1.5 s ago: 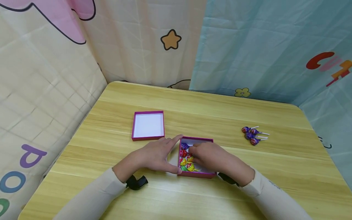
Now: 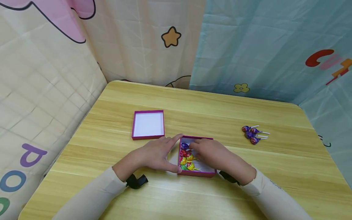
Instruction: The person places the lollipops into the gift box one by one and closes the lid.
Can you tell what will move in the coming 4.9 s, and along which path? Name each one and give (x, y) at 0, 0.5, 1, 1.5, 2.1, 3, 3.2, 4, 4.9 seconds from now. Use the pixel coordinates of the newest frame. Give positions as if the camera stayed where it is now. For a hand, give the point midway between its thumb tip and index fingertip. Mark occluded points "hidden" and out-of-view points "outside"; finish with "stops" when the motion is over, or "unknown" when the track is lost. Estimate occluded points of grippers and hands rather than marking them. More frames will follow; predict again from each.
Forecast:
right hand: (191, 155) (191, 157) (191, 156) (193, 153) (220, 133) (252, 137) (253, 140) (252, 144) (247, 146)

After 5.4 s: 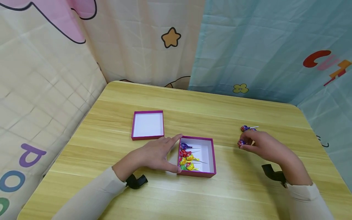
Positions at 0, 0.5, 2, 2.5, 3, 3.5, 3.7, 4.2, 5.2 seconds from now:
purple-wrapped lollipop: (242, 143) (231, 141) (198, 145) (191, 149) stops
right hand: (240, 147) (229, 145) (195, 148) (188, 153) (187, 153) (190, 152) (190, 152) (190, 153) (195, 149)

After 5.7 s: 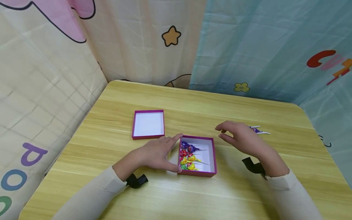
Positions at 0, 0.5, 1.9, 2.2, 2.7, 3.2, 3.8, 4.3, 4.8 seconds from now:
purple-wrapped lollipop: hidden hidden (245, 134) (245, 134) (241, 134) (238, 136) (231, 137) (227, 137) (221, 139)
right hand: (218, 135) (237, 129) (244, 136) (243, 136) (239, 136) (236, 137) (230, 139) (226, 139) (219, 141)

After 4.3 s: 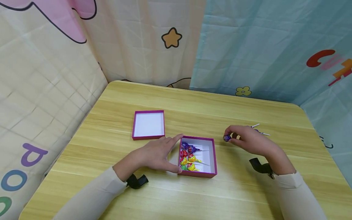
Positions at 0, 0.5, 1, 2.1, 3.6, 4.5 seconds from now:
purple-wrapped lollipop: (227, 138) (221, 140) (209, 146) (190, 161) (188, 164) (188, 164)
right hand: (226, 140) (220, 142) (207, 148) (187, 164) (190, 158) (231, 131)

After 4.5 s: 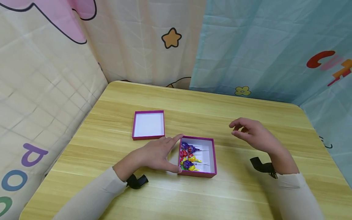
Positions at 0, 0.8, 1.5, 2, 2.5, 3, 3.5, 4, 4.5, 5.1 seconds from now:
purple-wrapped lollipop: (255, 132) (255, 132) (254, 132) (254, 134) (249, 132) (234, 132) (223, 134) (209, 140) (195, 149) (187, 156)
right hand: (230, 131) (256, 128) (254, 133) (253, 134) (247, 133) (233, 134) (222, 137) (207, 143) (193, 150) (185, 158)

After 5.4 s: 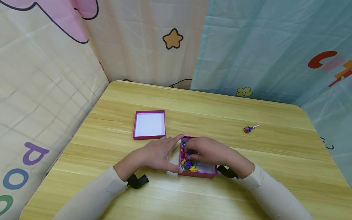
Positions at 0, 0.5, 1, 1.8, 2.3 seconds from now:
right hand: (185, 158) (185, 159) (189, 155) (227, 122) (244, 124)

